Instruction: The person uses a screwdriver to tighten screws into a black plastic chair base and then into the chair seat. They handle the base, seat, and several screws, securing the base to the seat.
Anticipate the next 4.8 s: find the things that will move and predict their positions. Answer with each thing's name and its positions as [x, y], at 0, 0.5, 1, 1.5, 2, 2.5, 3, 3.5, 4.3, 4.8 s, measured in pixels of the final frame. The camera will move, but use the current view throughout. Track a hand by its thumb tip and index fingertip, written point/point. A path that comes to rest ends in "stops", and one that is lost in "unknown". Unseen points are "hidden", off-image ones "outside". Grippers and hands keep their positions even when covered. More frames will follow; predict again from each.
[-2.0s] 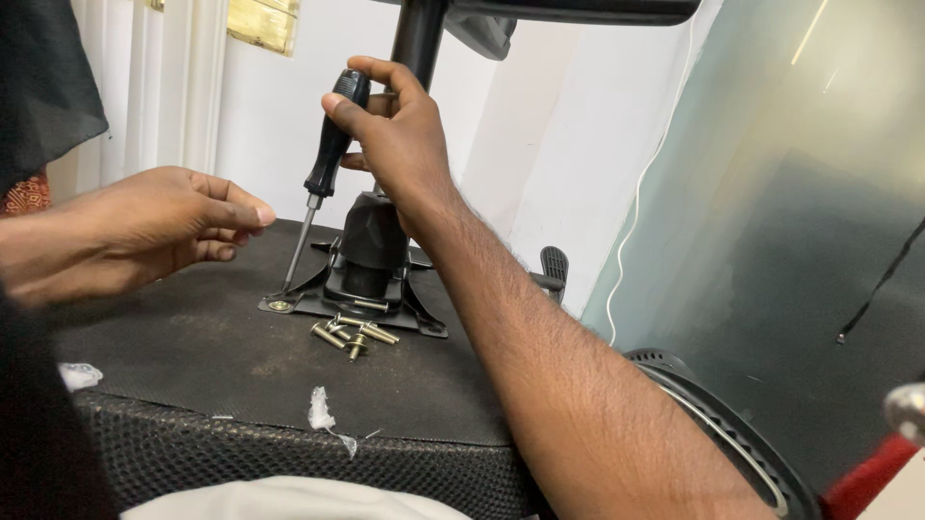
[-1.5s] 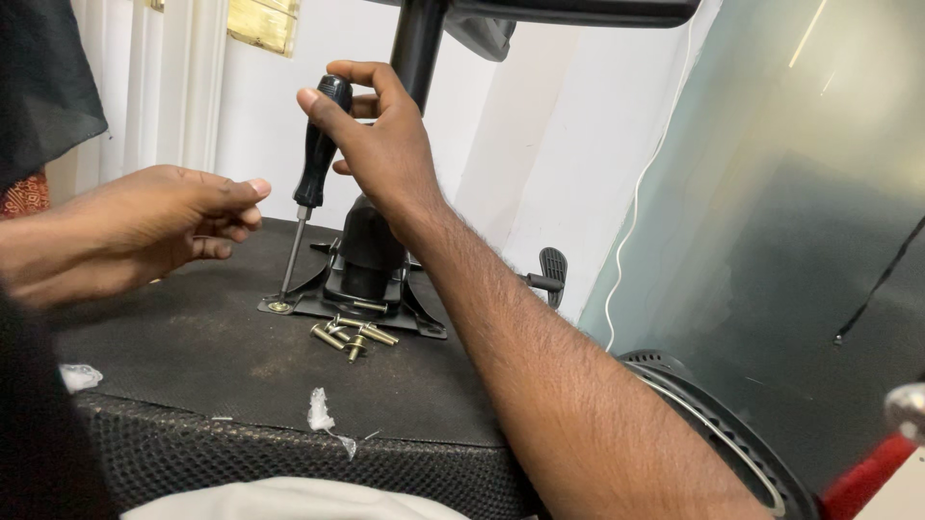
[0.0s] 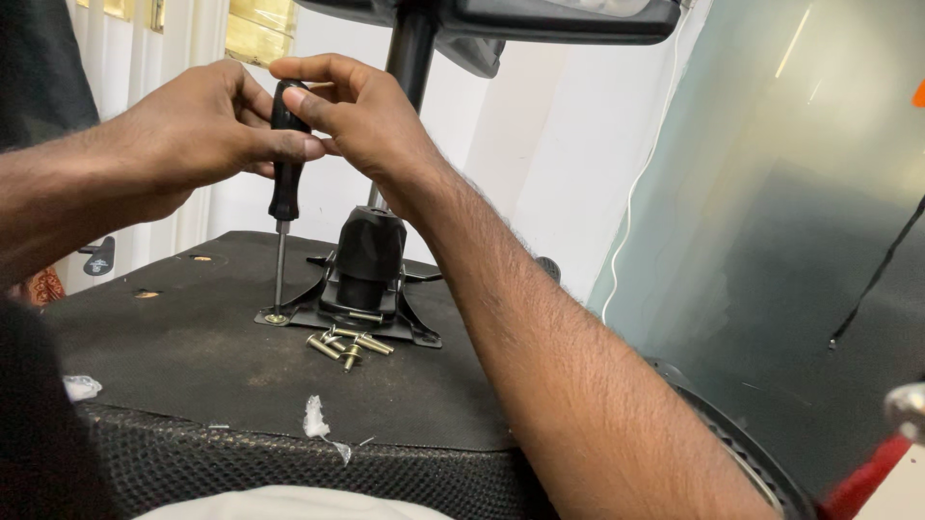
left hand: [314, 151]/[293, 163] [295, 135]/[294, 140] [301, 126]/[308, 133] [308, 160]/[290, 164] [292, 142]/[309, 150] [320, 157]/[306, 164] [304, 150]/[303, 164] [305, 137]/[322, 160] [305, 167]/[277, 150] [286, 148]/[307, 158]
right hand: [297, 90]/[282, 71] [311, 89]/[288, 65] [291, 88]/[289, 71] [275, 90]/[287, 79] [298, 99]/[287, 76] [281, 93]/[297, 78] [303, 88]/[298, 79] [285, 94]/[305, 79] [284, 92]/[309, 91] [316, 102]/[297, 87]

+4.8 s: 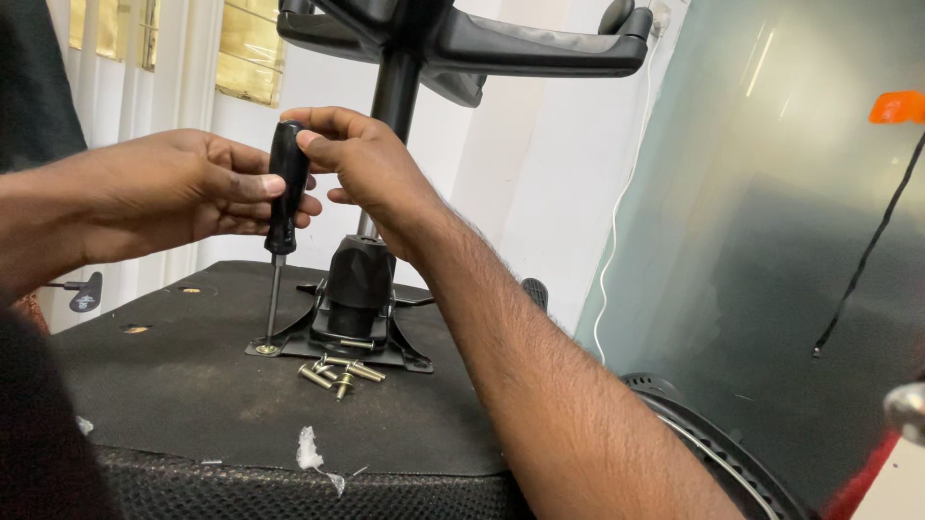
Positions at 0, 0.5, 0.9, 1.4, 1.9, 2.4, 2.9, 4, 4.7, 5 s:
black-handled screwdriver: [282, 231] [281, 231] [284, 231] [282, 225] [284, 226] [284, 227] [277, 228] [255, 217] [278, 230] [282, 228]
left hand: [279, 181]/[300, 189] [304, 198]/[281, 203] [286, 175]/[302, 182] [307, 198]/[283, 197] [292, 180]/[300, 194] [312, 202]/[292, 200] [284, 180]/[290, 193] [282, 183]/[279, 193] [303, 200]/[307, 208] [299, 199]/[306, 205]
right hand: [308, 136]/[289, 122] [274, 133]/[287, 119] [301, 131]/[283, 110] [274, 125]/[289, 112] [302, 128]/[278, 107] [280, 121]/[297, 114] [308, 121]/[276, 106] [293, 180]/[302, 204] [324, 246]/[332, 265] [340, 246]/[345, 265]

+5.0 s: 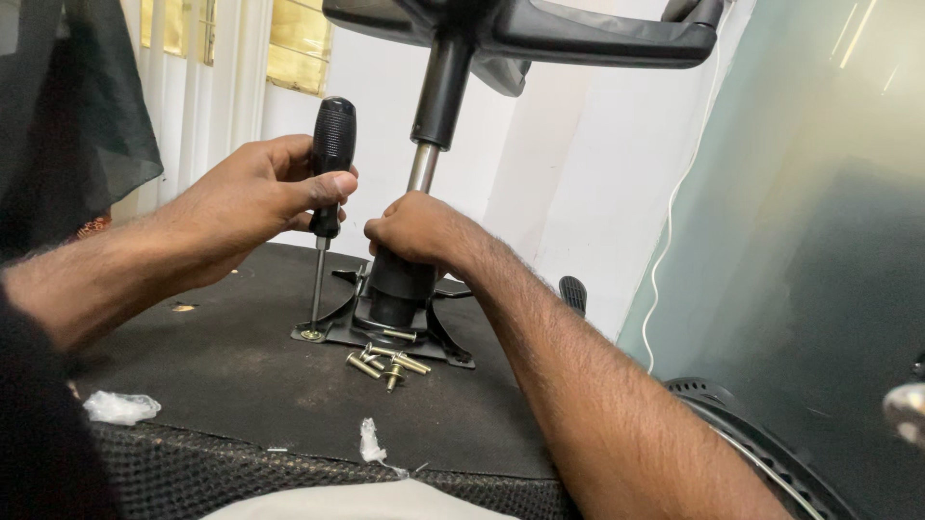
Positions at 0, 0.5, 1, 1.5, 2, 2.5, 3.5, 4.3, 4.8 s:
left hand: [344, 185]/[349, 191] [340, 185]/[346, 188] [354, 190]/[337, 192] [338, 160]/[348, 180] [343, 186]/[326, 178] [339, 168]/[349, 176] [346, 173]/[350, 187] [336, 176]/[339, 178] [357, 194]/[320, 180]
right hand: [379, 233]/[383, 252] [368, 196]/[377, 207] [319, 113]/[353, 103] [333, 114]/[329, 90] [335, 106]/[341, 97] [342, 109]/[335, 98] [340, 109]/[330, 92] [325, 116]/[334, 106] [323, 108]/[328, 98]

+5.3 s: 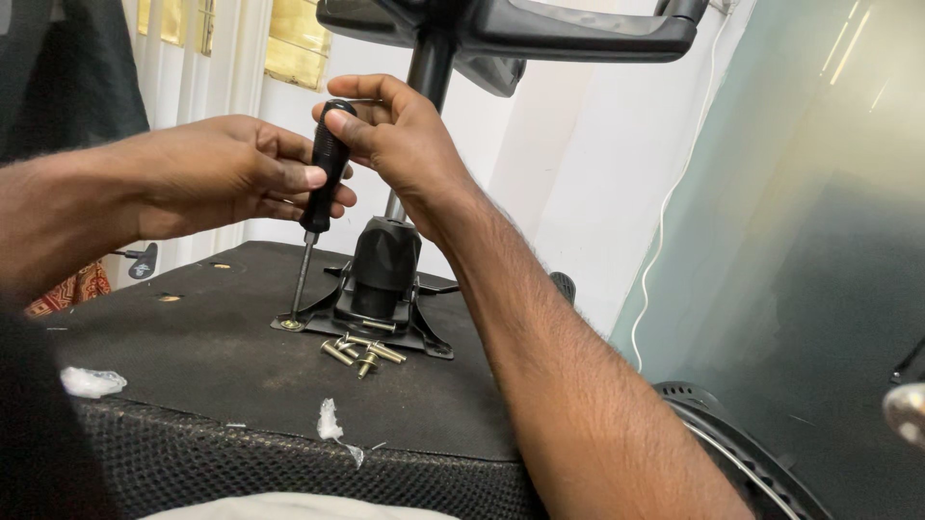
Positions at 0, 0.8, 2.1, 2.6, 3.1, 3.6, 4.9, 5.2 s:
left hand: [325, 168]/[336, 176] [327, 163]/[334, 172] [334, 156]/[331, 164] [328, 150]/[320, 154] [320, 150]/[317, 159] [329, 147]/[317, 147] [318, 159]/[320, 157] [332, 167]/[317, 158]
right hand: [336, 114]/[334, 89] [336, 105]/[329, 80] [340, 94]/[344, 85] [335, 104]/[334, 97] [337, 90]/[332, 92] [326, 97]/[332, 88] [331, 92]/[330, 88] [324, 91]/[340, 89]

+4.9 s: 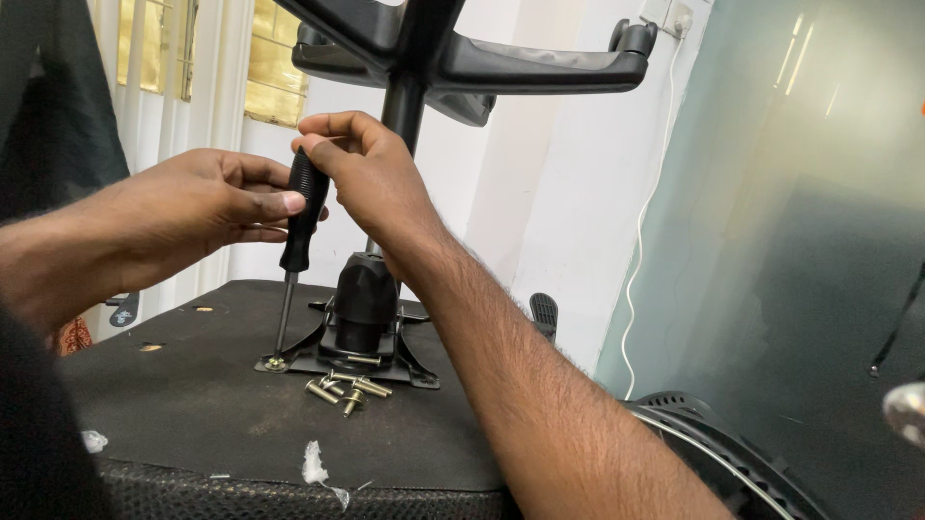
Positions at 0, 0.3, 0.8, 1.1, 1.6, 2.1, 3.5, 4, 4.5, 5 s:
left hand: [301, 200]/[305, 195] [314, 207]/[301, 196] [315, 205]/[305, 206] [308, 191]/[310, 204] [306, 188]/[308, 197] [315, 189]/[308, 195] [315, 183]/[316, 201] [301, 180]/[314, 192] [303, 173]/[318, 194] [313, 174]/[320, 195]
right hand: [309, 137]/[310, 131] [302, 135]/[320, 131] [294, 140]/[309, 144] [311, 139]/[308, 132] [314, 137]/[311, 133] [305, 134]/[309, 129] [304, 127]/[312, 119] stops

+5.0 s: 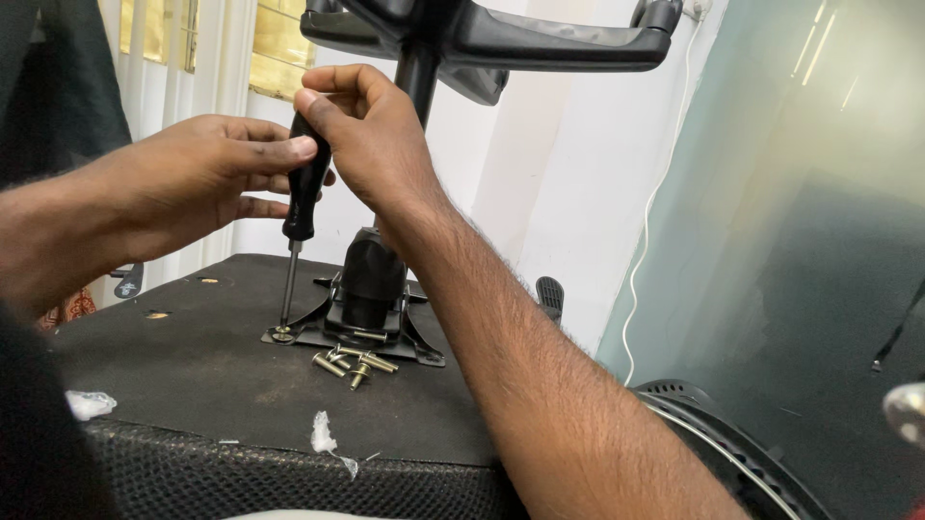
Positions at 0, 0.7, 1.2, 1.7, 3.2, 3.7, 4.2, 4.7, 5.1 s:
left hand: [314, 147]/[320, 171] [302, 150]/[309, 170] [300, 149]/[308, 165] [305, 148]/[308, 165] [309, 165]/[299, 166] [314, 165]/[299, 160] [321, 165]/[304, 166] [317, 161]/[306, 165] [306, 153]/[308, 151]
right hand: [309, 93]/[315, 84] [312, 101]/[311, 94] [309, 104]/[310, 95] [314, 98]/[322, 91] [299, 104]/[313, 101] [304, 101]/[318, 103] [309, 95]/[325, 106] [310, 98]/[325, 109] [321, 93]/[321, 98]

